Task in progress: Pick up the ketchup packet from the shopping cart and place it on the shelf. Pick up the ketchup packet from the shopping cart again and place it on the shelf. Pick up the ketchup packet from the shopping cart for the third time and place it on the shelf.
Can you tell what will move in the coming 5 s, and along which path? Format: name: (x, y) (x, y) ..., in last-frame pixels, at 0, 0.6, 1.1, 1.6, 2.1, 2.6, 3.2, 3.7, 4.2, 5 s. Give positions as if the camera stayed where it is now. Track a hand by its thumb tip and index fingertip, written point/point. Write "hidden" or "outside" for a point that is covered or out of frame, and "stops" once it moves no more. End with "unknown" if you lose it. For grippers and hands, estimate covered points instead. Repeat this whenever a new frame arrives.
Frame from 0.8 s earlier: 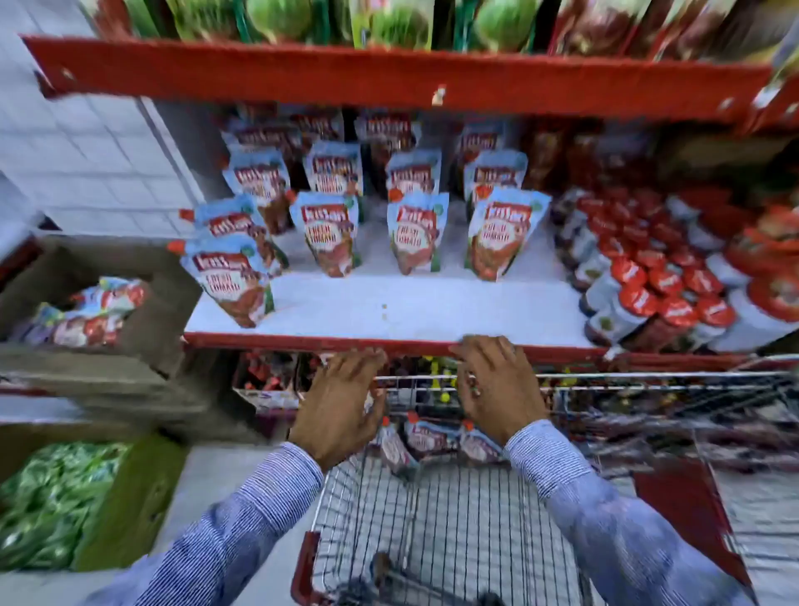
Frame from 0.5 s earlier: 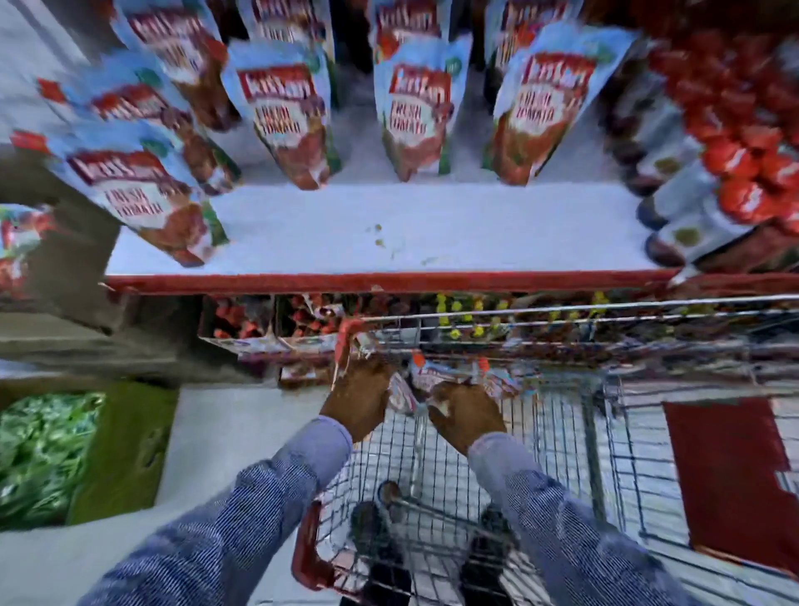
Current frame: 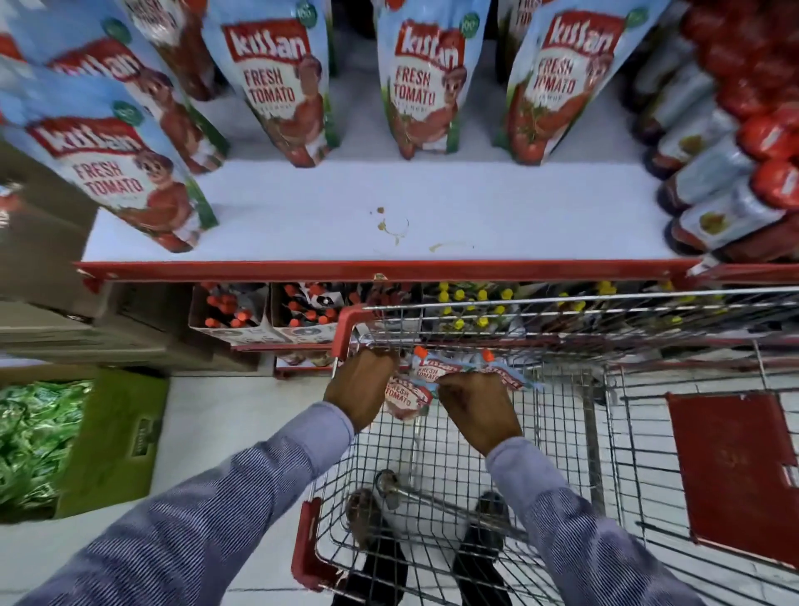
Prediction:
Kissan tomato ketchup pouch: (404, 394) (298, 172) (271, 161) stops
Kissan tomato ketchup pouch: (437, 367) (437, 367) (437, 367) (445, 363) (434, 382) (462, 353) (440, 168) (428, 160) stops
Kissan tomato ketchup pouch: (503, 372) (503, 372) (503, 372) (503, 372) (503, 372) (503, 372) (503, 372) (503, 372) (508, 374) (637, 162)
left hand: (372, 373)/(392, 366) (154, 85)/(196, 77) (200, 113)/(190, 56) (428, 359)/(427, 338) (410, 377)/(435, 364) (423, 334)/(438, 327) (377, 90)/(396, 93) (507, 313)/(512, 307) (489, 368)/(495, 357) (592, 129)/(621, 106)
right hand: (443, 388)/(435, 396) (335, 49)/(328, 38) (335, 90)/(328, 55) (476, 360)/(472, 347) (469, 378)/(464, 359) (517, 327)/(508, 319) (506, 92)/(506, 90) (597, 269)/(586, 275) (539, 380)/(534, 385) (714, 109)/(714, 102)

